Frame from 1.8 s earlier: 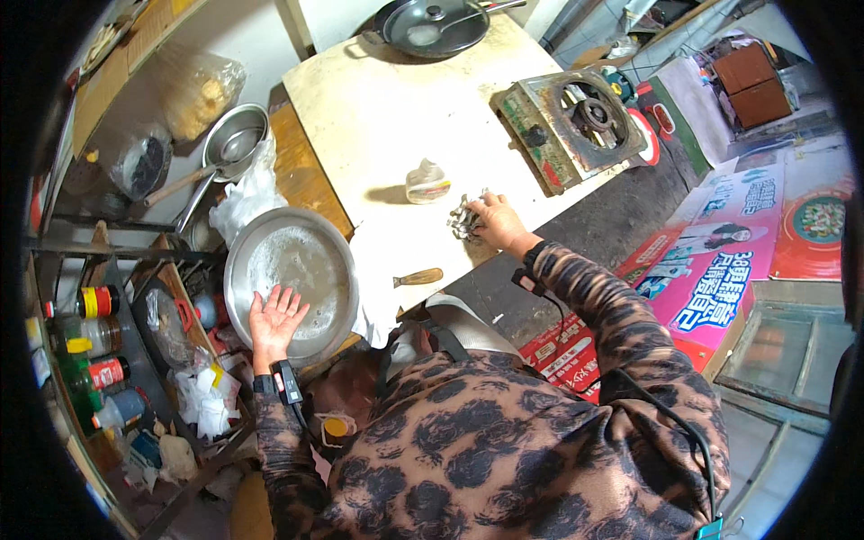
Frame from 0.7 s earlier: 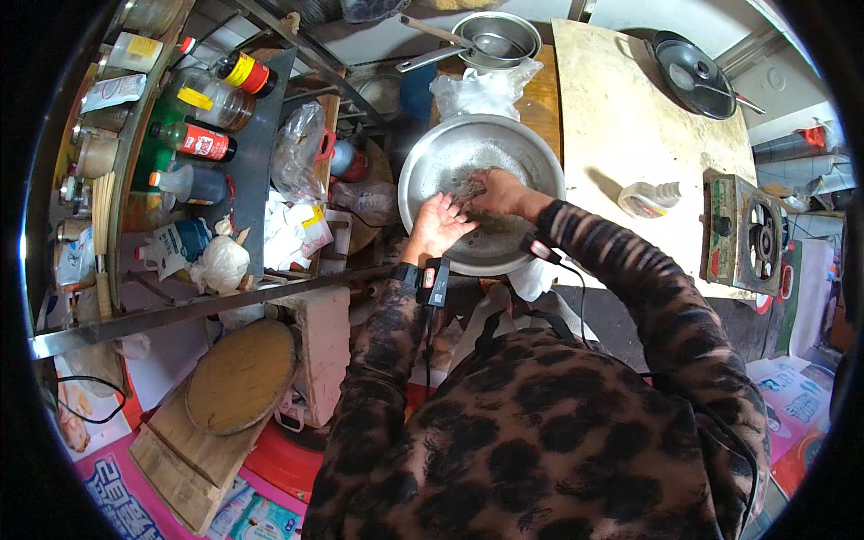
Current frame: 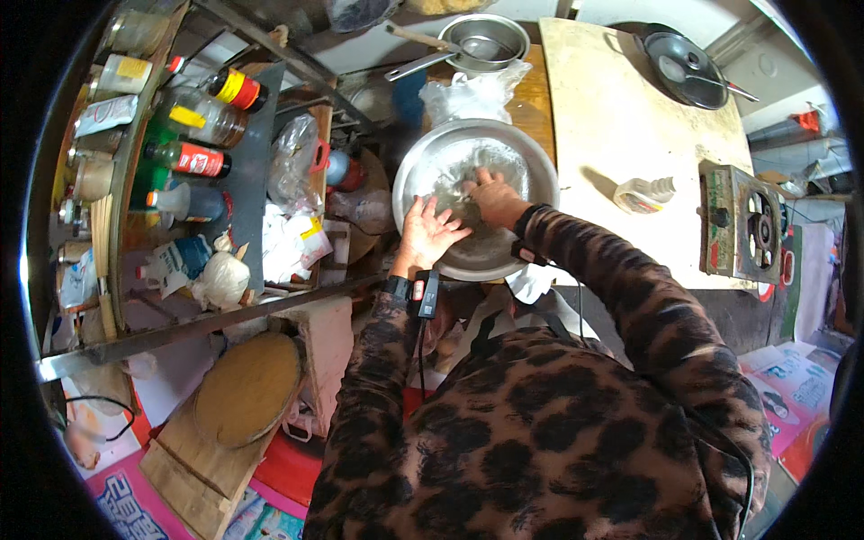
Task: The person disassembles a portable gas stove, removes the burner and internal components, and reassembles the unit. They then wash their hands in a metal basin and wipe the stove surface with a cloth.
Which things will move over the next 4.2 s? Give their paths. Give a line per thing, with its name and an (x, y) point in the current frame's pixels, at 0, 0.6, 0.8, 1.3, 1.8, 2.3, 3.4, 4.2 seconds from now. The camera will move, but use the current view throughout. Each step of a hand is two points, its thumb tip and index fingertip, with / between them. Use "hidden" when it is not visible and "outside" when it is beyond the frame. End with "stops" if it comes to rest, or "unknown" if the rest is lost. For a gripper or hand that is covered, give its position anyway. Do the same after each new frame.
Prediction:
grey patterned rag: (462, 193) (462, 181) (456, 196) (468, 191) (495, 205) stops
clear plastic detergent bottle: (643, 196) (643, 196) (643, 196) (643, 196) (643, 196) (651, 217) (676, 274) (691, 266)
left hand: (418, 193)/(439, 196) (424, 193)/(432, 193) (426, 195)/(435, 197) (420, 178)/(431, 176) (413, 160)/(424, 153) (610, 202)/(627, 178) (678, 263)/(698, 249) (685, 256)/(696, 247)
right hand: (479, 207)/(467, 186) (453, 189)/(457, 166) (456, 204)/(449, 184) (460, 181)/(459, 165) (634, 216)/(657, 209) (635, 221)/(647, 197) (638, 280)/(639, 274) (657, 256)/(658, 262)

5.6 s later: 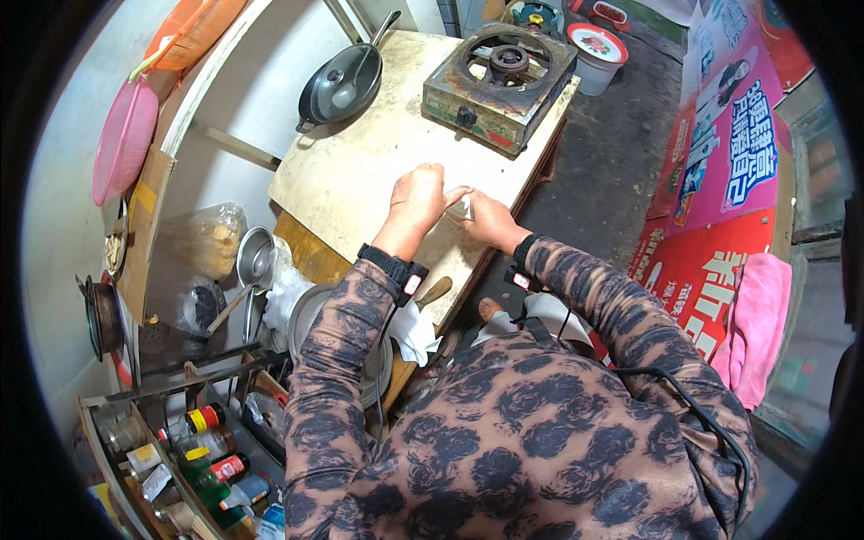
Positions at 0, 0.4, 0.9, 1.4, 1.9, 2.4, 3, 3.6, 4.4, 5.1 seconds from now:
small white bottle cap: hidden (448, 182) (409, 214) (425, 230) hidden hidden (408, 243) stops
metal scraper with wooden handle: (427, 298) (427, 298) (427, 298) (427, 298) (427, 298) (427, 298) (427, 298) (432, 284) (465, 200) (472, 125)
white paper towel: (413, 332) (413, 332) (413, 332) (413, 332) (413, 332) (413, 332) (413, 332) (423, 332) (418, 302) (418, 302)
left hand: (456, 194)/(436, 181) (457, 191)/(445, 175) (416, 215)/(403, 206) (430, 238)/(423, 226) (458, 223)/(441, 187) (458, 208)/(446, 182) (389, 280)/(391, 268) (408, 300)/(404, 292) (406, 252)/(410, 241) (422, 242)/(398, 239)
right hand: (467, 220)/(469, 201) (467, 222)/(471, 202) (461, 229)/(468, 200) (456, 204)/(455, 186) (458, 197)/(460, 191) (472, 165)/(476, 167) (519, 197)/(517, 195) (465, 285)/(450, 277) (505, 199)/(478, 195) (490, 134)/(497, 135)

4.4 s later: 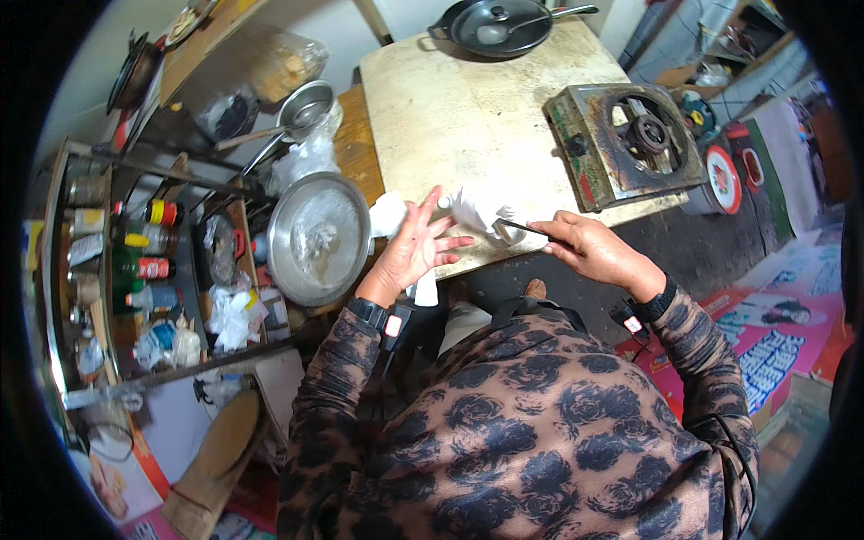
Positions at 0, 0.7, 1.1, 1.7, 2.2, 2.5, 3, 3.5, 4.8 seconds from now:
clear plastic detergent bottle: (506, 228) (506, 228) (516, 214) (520, 211) (520, 210) (520, 211) (517, 216) stops
metal scraper with wooden handle: (520, 227) (582, 172) (551, 190) (539, 195) (535, 188) (537, 185) (534, 179) (532, 147) (535, 186)
left hand: (435, 216)/(445, 206) (454, 215)/(437, 195) (524, 210)/(514, 187) (524, 210)/(517, 187) (529, 209)/(516, 191) (530, 208)/(515, 192) (525, 210)/(513, 197) (520, 212)/(512, 186) (514, 210)/(509, 195)
right hand: (551, 249)/(532, 225) (587, 188)/(590, 193) (563, 207)/(560, 198) (557, 215)/(547, 202) (554, 204)/(536, 196) (547, 199)/(530, 196) (547, 191)/(528, 190) (533, 158)/(520, 151) (516, 203)/(511, 194)

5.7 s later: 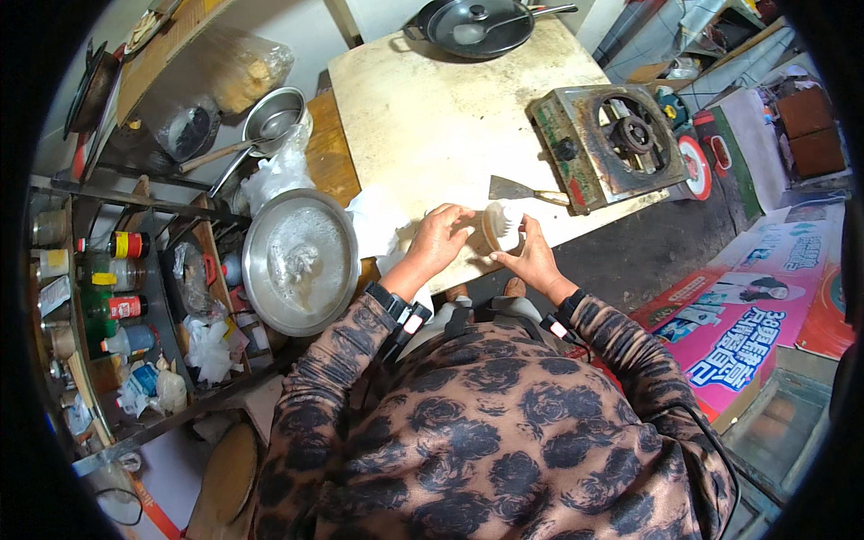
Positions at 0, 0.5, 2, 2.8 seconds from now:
clear plastic detergent bottle: (502, 228) (510, 217) (639, 229) (642, 224)
white paper towel: (398, 263) (412, 291) (588, 179) (507, 196)
left hand: (468, 231)/(473, 214) (411, 270)/(412, 256) (558, 171)/(559, 158) (481, 199)/(472, 185)
right hand: (494, 255)/(520, 215) (507, 234)/(518, 212) (645, 248)/(650, 227) (653, 242)/(648, 220)

